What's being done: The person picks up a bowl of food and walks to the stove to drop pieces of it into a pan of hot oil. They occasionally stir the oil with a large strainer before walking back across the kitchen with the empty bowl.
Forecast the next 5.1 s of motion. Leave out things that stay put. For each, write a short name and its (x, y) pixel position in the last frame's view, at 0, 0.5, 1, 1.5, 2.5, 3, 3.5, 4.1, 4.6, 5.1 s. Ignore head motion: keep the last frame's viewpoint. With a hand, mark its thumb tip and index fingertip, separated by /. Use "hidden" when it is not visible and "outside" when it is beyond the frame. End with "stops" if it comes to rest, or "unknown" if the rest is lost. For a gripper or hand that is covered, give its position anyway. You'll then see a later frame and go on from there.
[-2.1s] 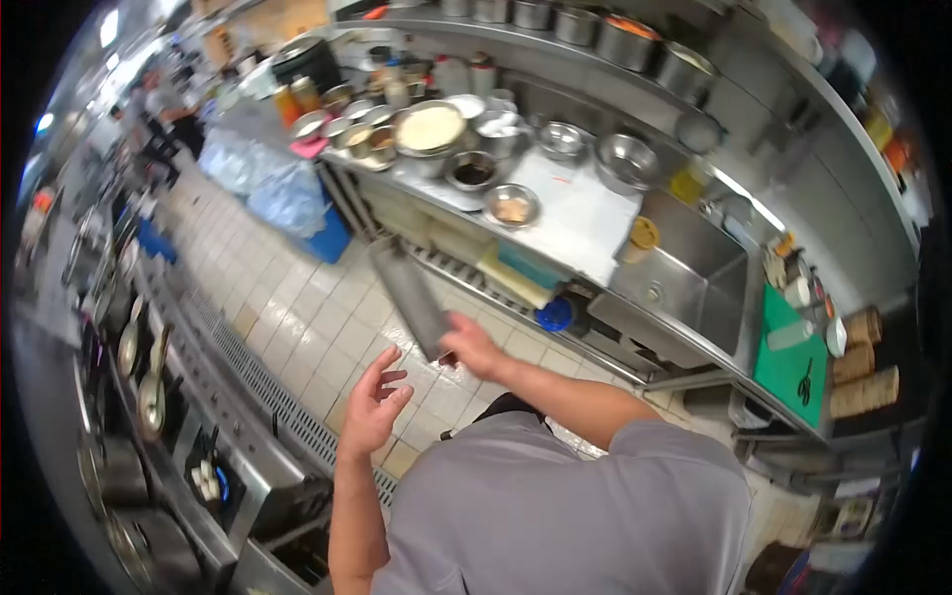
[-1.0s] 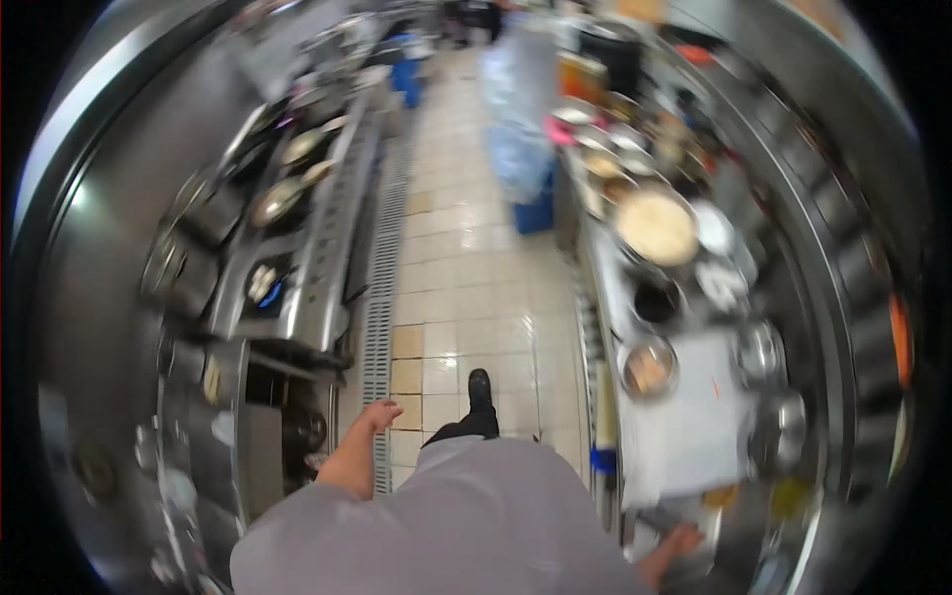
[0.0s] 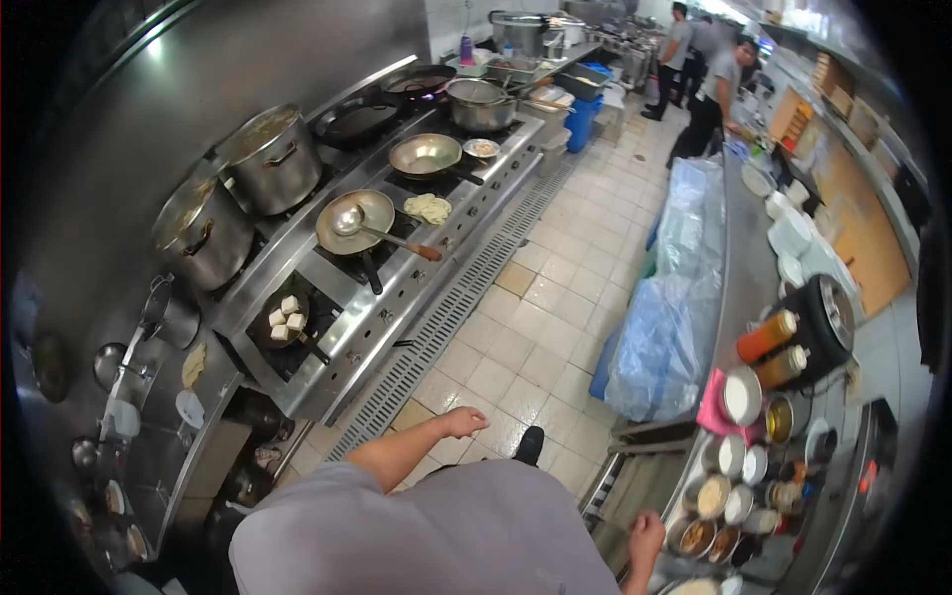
left hand: (490, 424)/(484, 423) (507, 190)/(534, 195) (534, 115)/(541, 124) (519, 114)/(517, 124) (488, 146)/(487, 147) (485, 146)/(483, 146) (484, 152)/(483, 155) (476, 117)/(467, 118) (464, 113)/(463, 114) (476, 117)/(474, 117)
right hand: (637, 521)/(644, 509) (521, 221)/(514, 200) (600, 186)/(602, 189) (572, 123)/(567, 123) (490, 133)/(477, 129) (483, 127)/(473, 125) (475, 131)/(473, 134) (474, 111)/(473, 116) stops

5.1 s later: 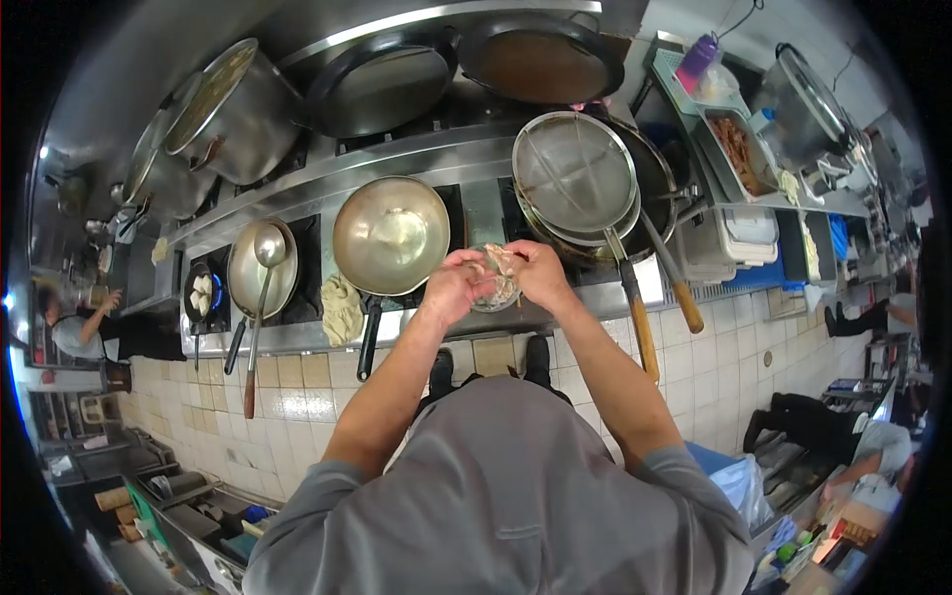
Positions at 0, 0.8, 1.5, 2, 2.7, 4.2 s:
left hand: (477, 262)/(483, 254) (480, 263)/(481, 260) (480, 265)/(483, 270) (480, 254)/(481, 252) (475, 243)/(482, 243) (467, 253)/(474, 254)
right hand: (505, 257)/(502, 255) (492, 264)/(492, 257) (496, 247)/(489, 245) (510, 241)/(501, 237) (504, 242)/(492, 236) (514, 232)/(507, 219)

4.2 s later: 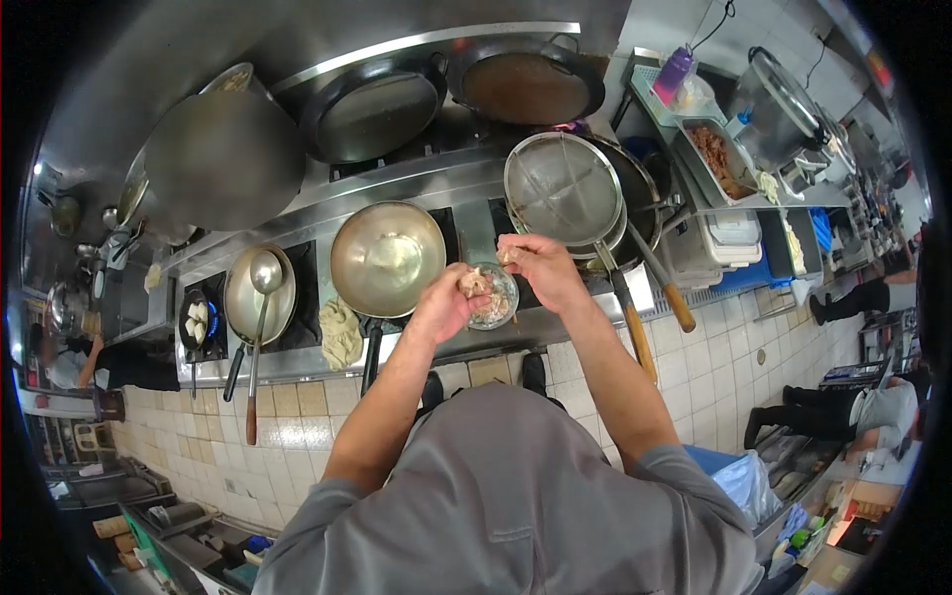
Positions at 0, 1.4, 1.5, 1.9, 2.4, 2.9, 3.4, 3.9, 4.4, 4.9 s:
floured meat piece: (473, 283) (434, 256) (451, 249) (480, 252) (465, 263) (532, 103) hidden hidden hidden hidden
left hand: (467, 270)/(474, 271) (414, 258)/(433, 251) (423, 252)/(446, 244) (467, 262)/(473, 242) (453, 260)/(457, 255) (428, 284)/(432, 278) (403, 294)/(415, 288) (435, 300)/(441, 295) (472, 293)/(469, 283) (483, 285)/(483, 279)
right hand: (512, 247)/(504, 236) (521, 169)/(521, 161) (484, 238)/(487, 221) (487, 263)/(489, 233) (471, 261)/(465, 240) (535, 103)/(537, 97) (495, 188)/(485, 184) (494, 292)/(496, 291) (490, 265)/(487, 266) (485, 261)/(485, 245)

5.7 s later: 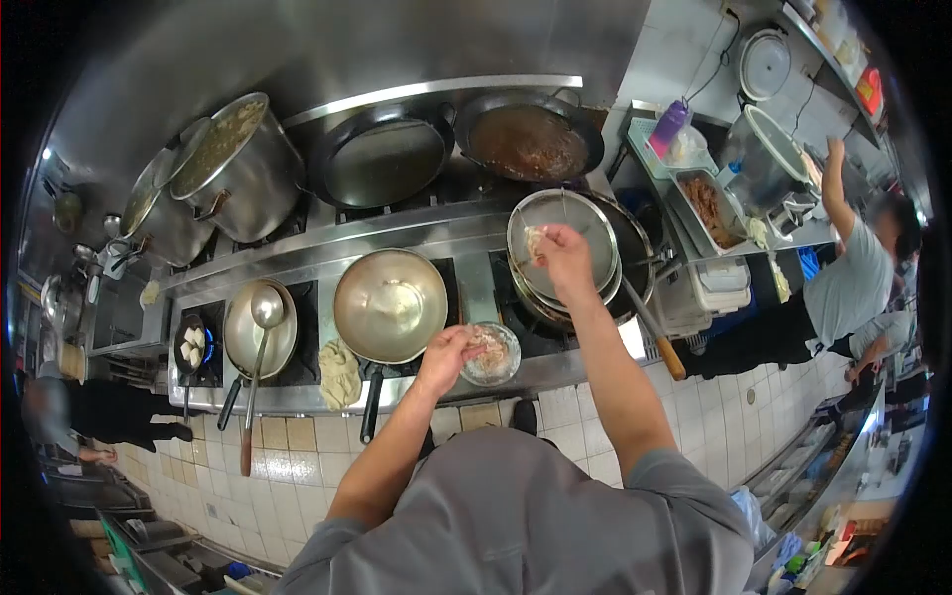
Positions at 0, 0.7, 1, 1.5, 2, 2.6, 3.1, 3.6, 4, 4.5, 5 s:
floured meat piece: (534, 242) (508, 170) hidden hidden hidden hidden hidden hidden hidden hidden hidden
floured meat piece: hidden (451, 323) (477, 307) (550, 272) (558, 168) hidden hidden hidden hidden hidden hidden
floured meat piece: hidden hidden hidden (468, 328) (462, 342) (452, 307) (488, 322) (468, 317) (496, 153) hidden hidden
left hand: (467, 327)/(478, 330) (434, 319)/(453, 313) (466, 309)/(480, 302) (464, 318)/(469, 315) (449, 337)/(459, 332) (441, 314)/(450, 295) (480, 319)/(491, 313) (455, 320)/(467, 310) (433, 325)/(448, 315) (408, 351)/(421, 338) (475, 354)/(478, 347)
right hand: (535, 234)/(534, 229) (523, 182)/(516, 173) (494, 300)/(483, 293) (552, 269)/(546, 265) (561, 165)/(559, 158) (484, 266)/(479, 246) (496, 318)/(490, 310) (475, 317)/(471, 307) (496, 156)/(503, 153) (501, 122)/(499, 117) (490, 343)/(491, 334)

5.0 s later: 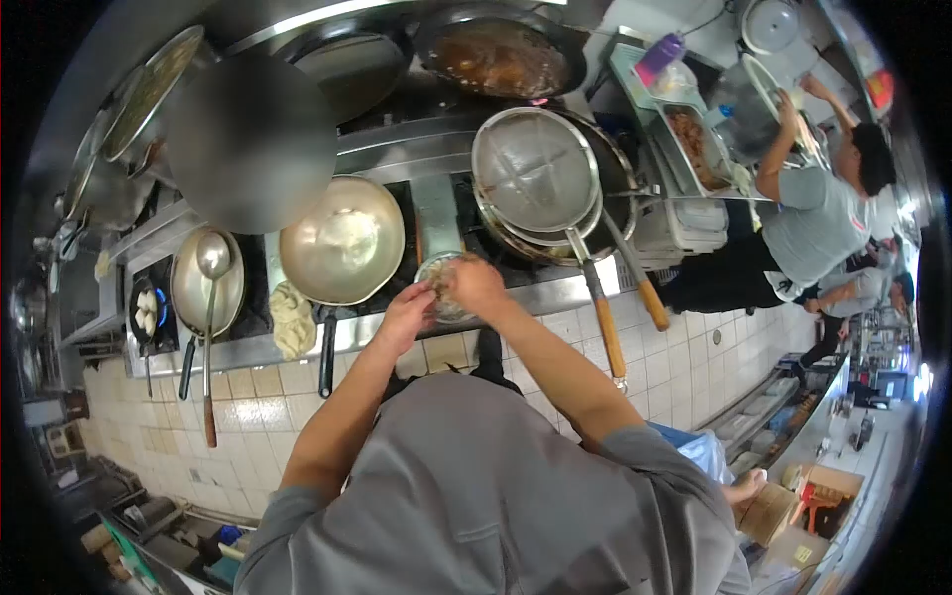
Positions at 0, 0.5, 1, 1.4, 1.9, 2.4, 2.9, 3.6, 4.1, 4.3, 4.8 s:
floured meat piece: hidden (441, 280) (448, 278) (450, 272) (445, 273) (445, 263) (446, 269) (430, 244) (434, 245) (448, 250) (444, 273)
left hand: (435, 292)/(439, 283) (443, 300)/(436, 275) (444, 289)/(443, 275) (436, 287)/(436, 279) (436, 270)/(443, 266) (426, 253)/(434, 256) (445, 276)/(448, 261) (430, 247)/(431, 240) (426, 248)/(432, 236) (441, 257)/(444, 249) (443, 280)/(441, 260)
right hand: (452, 279)/(453, 268) (452, 274)/(456, 267) (459, 274)/(453, 260) (469, 268)/(462, 256) (462, 277)/(461, 268) (460, 278)/(462, 272) (458, 266)/(453, 254) (446, 297)/(452, 295) (464, 268)/(465, 256) (454, 267)/(457, 251) (457, 281)/(452, 271)

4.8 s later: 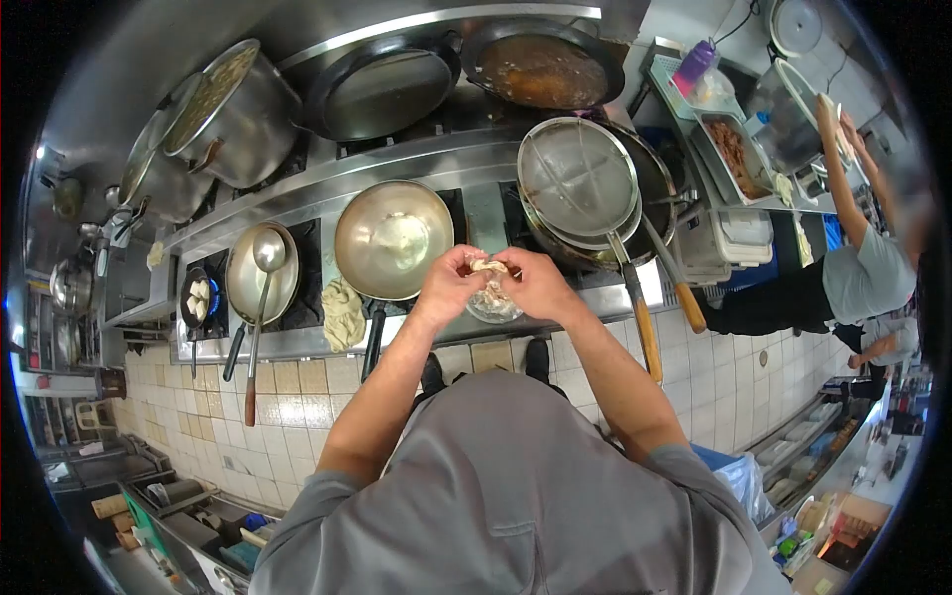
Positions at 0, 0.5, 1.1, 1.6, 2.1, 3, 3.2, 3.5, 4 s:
floured meat piece: (488, 268) (489, 266) (526, 239) (498, 260) (500, 259) (470, 245) (473, 233) (570, 87) (582, 73)
floured meat piece: hidden hidden (454, 269) hidden hidden (456, 281) (457, 277) (455, 260) (435, 262)
left hand: (486, 276)/(485, 257) (485, 277)/(483, 271) (442, 266)/(442, 260) (492, 281)/(494, 279) (485, 273)/(484, 267) (457, 244)/(467, 245) (457, 237)/(471, 238) (443, 249)/(456, 235) (422, 261)/(427, 252)
right hand: (500, 275)/(496, 266) (507, 263)/(497, 262) (528, 235)/(519, 227) (515, 256)/(496, 242) (508, 256)/(497, 245) (477, 250)/(472, 236) (477, 235)/(476, 224) (576, 88)/(575, 85) (605, 55)/(598, 44)

